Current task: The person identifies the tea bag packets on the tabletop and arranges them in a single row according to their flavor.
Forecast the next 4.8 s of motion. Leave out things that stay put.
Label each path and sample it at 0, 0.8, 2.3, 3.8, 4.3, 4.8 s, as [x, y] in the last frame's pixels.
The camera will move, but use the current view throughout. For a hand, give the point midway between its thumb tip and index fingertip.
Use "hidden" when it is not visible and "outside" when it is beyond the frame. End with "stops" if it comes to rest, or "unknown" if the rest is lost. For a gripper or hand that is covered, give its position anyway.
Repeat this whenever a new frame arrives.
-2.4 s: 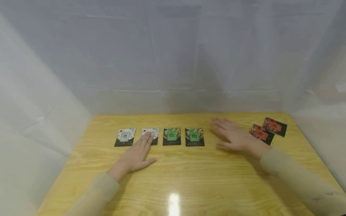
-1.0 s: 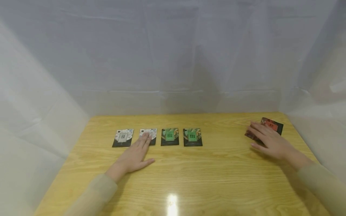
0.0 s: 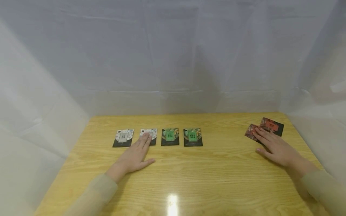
red and black tea bag packet: [257, 134] [249, 134] [234, 135] [218, 136] stops
right hand: [247, 140] [239, 141] [223, 142] [208, 139] [212, 141] [209, 142]

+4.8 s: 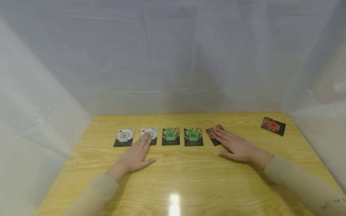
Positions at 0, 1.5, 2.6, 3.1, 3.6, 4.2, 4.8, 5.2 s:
right hand: [210, 142] [204, 143] [211, 132] [225, 125] [240, 122] [253, 124] [255, 126] [253, 128]

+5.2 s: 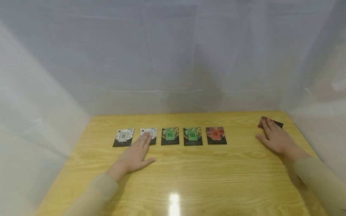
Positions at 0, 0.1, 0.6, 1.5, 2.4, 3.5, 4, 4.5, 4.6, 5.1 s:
red and black tea bag packet: [270, 125] [269, 126] [265, 128] [248, 130] [241, 131] [241, 132] [240, 133] stops
right hand: [252, 127] [251, 127] [246, 130] [230, 134] [224, 133] [230, 137] [227, 137] [222, 137] stops

